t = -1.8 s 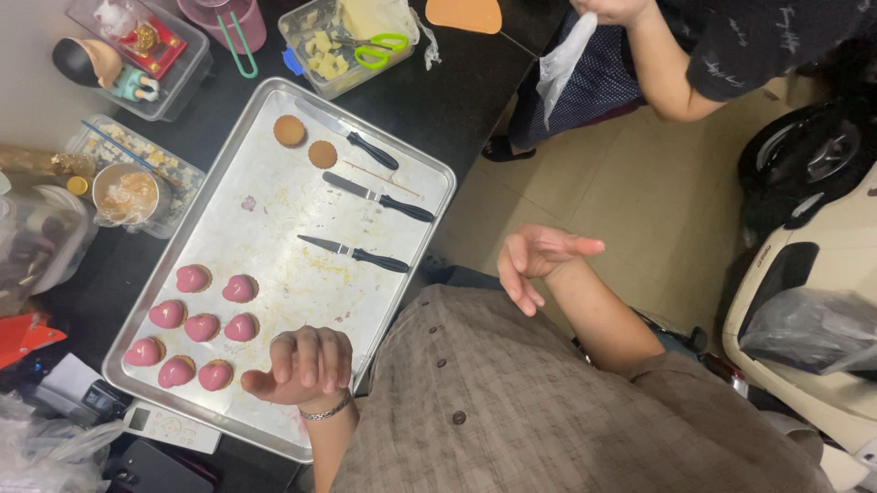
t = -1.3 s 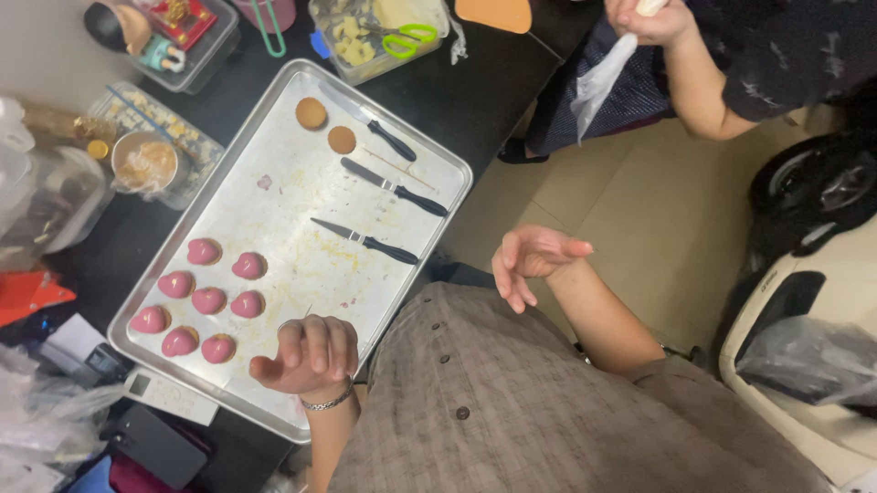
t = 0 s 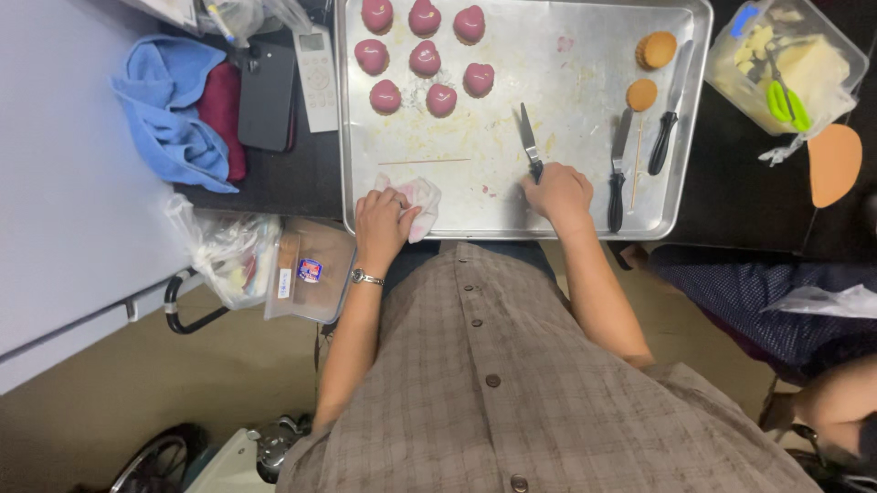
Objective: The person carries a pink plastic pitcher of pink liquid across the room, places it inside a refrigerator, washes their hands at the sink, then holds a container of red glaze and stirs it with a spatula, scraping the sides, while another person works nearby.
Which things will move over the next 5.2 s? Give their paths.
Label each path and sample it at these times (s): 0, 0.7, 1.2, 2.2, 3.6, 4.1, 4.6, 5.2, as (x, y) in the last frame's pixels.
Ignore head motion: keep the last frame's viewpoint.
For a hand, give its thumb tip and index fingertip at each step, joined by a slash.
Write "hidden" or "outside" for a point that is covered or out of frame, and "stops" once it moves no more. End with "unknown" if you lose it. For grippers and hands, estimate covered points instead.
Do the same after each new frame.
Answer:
white refrigerator door: (68, 164) (68, 164) (68, 164) outside (267, 436) (313, 468) (240, 428) (79, 258)
left hand: (420, 208)/(408, 207) (403, 240)/(398, 209) (361, 357)/(323, 344) outside outside outside outside outside
right hand: (523, 184)/(543, 189) (514, 191)/(536, 190) (395, 284)/(372, 298) outside outside outside outside/(165, 467) outside

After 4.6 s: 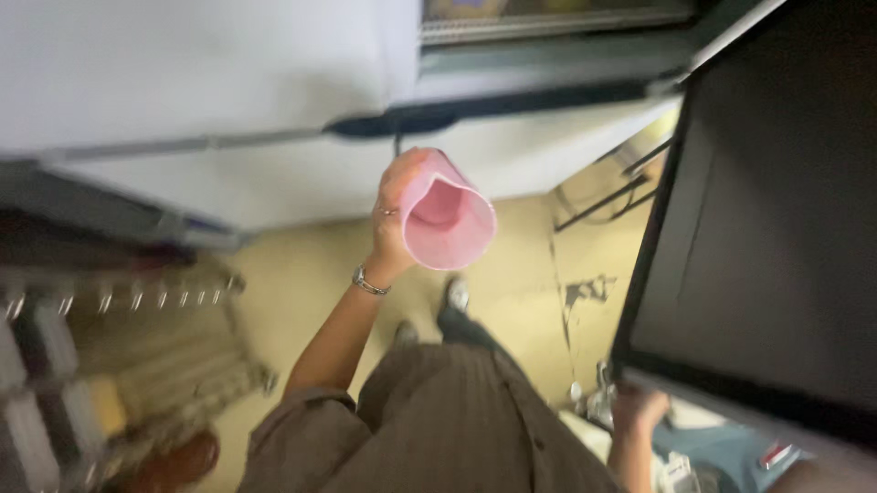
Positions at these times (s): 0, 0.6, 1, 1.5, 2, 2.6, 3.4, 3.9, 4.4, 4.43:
pink plastic pitcher: (443, 214) (366, 351) (585, 354) outside outside outside outside outside outside outside
white refrigerator door: (767, 233) (553, 142) (611, 92) (690, 24) stops
left hand: (425, 203)/(428, 166) (388, 332)/(366, 294) (599, 337)/(605, 294) outside outside outside (842, 52)/(834, 23) (829, 43)/(821, 23) (860, 27)/(851, 12) (861, 27)/(852, 12)
right hand: (664, 359)/(654, 340) (468, 217)/(454, 203) (595, 289)/(585, 275) outside outside outside outside outside outside outside

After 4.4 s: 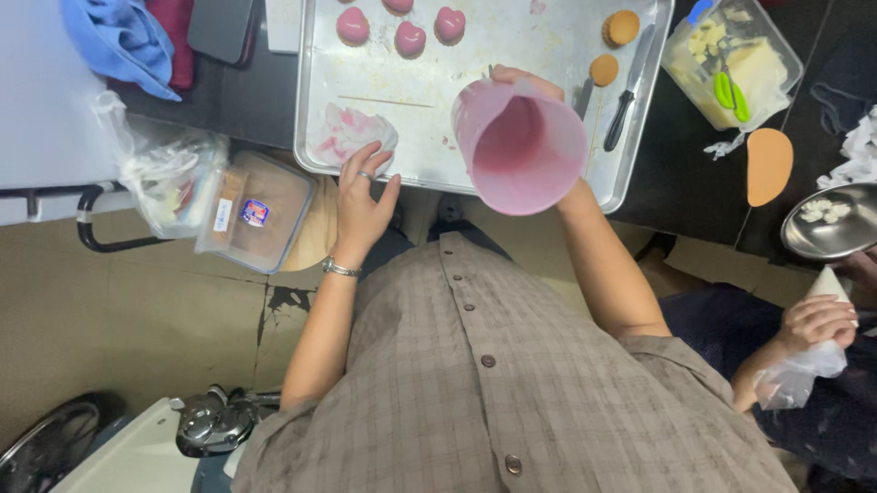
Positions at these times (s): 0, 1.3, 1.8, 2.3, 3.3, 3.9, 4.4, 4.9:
pink plastic pitcher: (521, 145) (504, 257) (542, 263) (594, 226) (623, 278) (601, 247) (594, 252) (590, 262)
left hand: (395, 178)/(387, 154) (524, 183)/(543, 183) (557, 187)/(575, 197) (603, 195)/(606, 186) (568, 170)/(573, 148) (552, 184)/(560, 178) (602, 218)/(608, 205) (616, 233)/(623, 221)
right hand: (486, 154)/(506, 94) (537, 231)/(587, 219) (579, 238)/(633, 224) (614, 214)/(685, 193) (625, 262)/(682, 213) (618, 283)/(667, 222) (609, 286)/(650, 204) (606, 301)/(660, 209)

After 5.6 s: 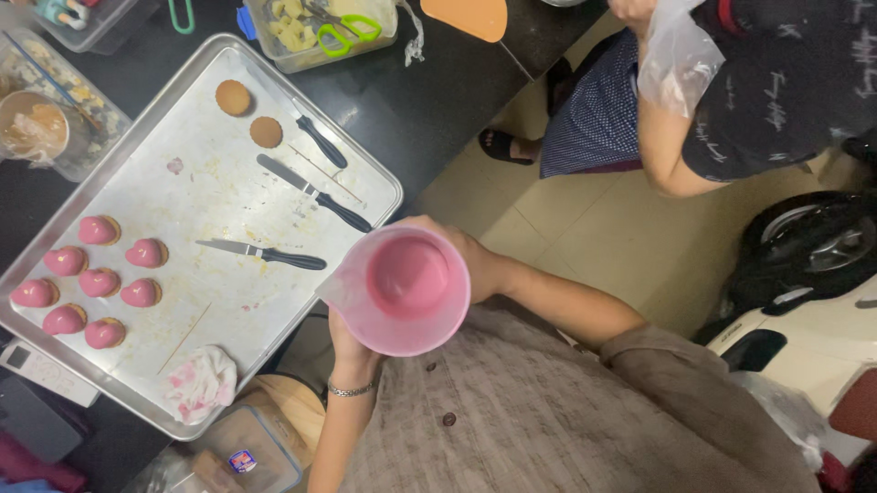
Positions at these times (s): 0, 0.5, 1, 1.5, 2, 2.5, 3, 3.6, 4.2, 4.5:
pink plastic pitcher: (401, 289) (421, 320) (434, 320) (442, 288) (446, 281) (424, 307) (411, 312) (407, 313) stops
left hand: (360, 283)/(371, 261) (374, 288)/(383, 274) (394, 293)/(396, 276) (361, 289)/(374, 267) (367, 288)/(377, 269) (365, 290)/(377, 277) (367, 287)/(378, 274) (368, 288)/(377, 274) (376, 291)/(376, 272) (376, 291)/(376, 272)
right hand: (422, 323)/(387, 242) (418, 320)/(387, 262) (422, 295)/(395, 246) (413, 271)/(390, 227) (418, 264)/(393, 231) (408, 304)/(380, 247) (399, 301)/(377, 248) stops

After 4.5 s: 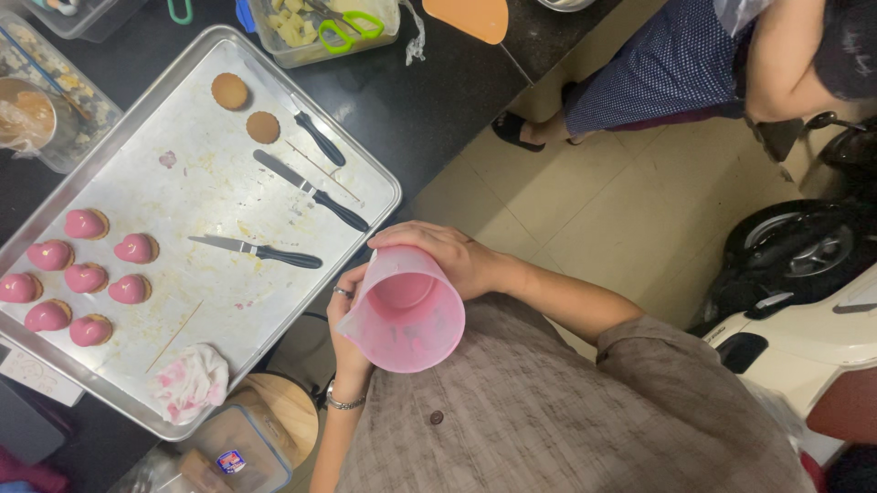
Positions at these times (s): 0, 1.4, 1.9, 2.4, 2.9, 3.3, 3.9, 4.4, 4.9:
pink plastic pitcher: (406, 307) (412, 251) (420, 267) (404, 276) (288, 384) outside outside outside outside
left hand: (377, 286)/(377, 267) (347, 291)/(347, 265) (347, 285)/(352, 264) (333, 289)/(329, 264) (287, 432)/(255, 418) outside outside outside outside
right hand: (401, 298)/(380, 241) (407, 262)/(373, 214) (416, 283)/(375, 228) (371, 261)/(340, 222) (255, 400)/(209, 393) outside outside outside outside

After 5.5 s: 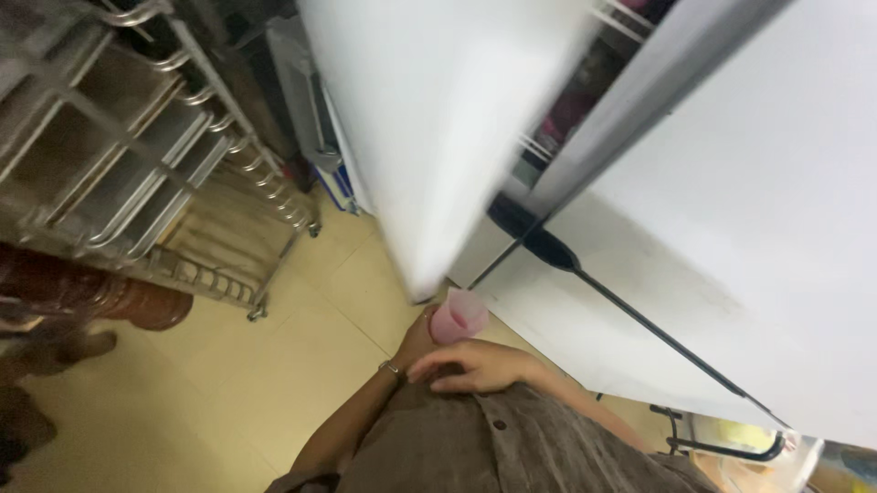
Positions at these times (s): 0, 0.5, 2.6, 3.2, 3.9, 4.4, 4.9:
pink plastic pitcher: (459, 316) (497, 106) hidden hidden hidden hidden hidden
white refrigerator door: (438, 116) (207, 177) (207, 177) (197, 148) (513, 57) (359, 95) (359, 95)
left hand: (462, 341)/(447, 301) (509, 149)/(477, 103) unknown
right hand: (436, 382)/(413, 371) (498, 329)/(484, 317) (498, 278)/(492, 262) (493, 326)/(481, 313) (491, 231)/(534, 197) (572, 160)/(596, 142) (561, 173)/(601, 152)

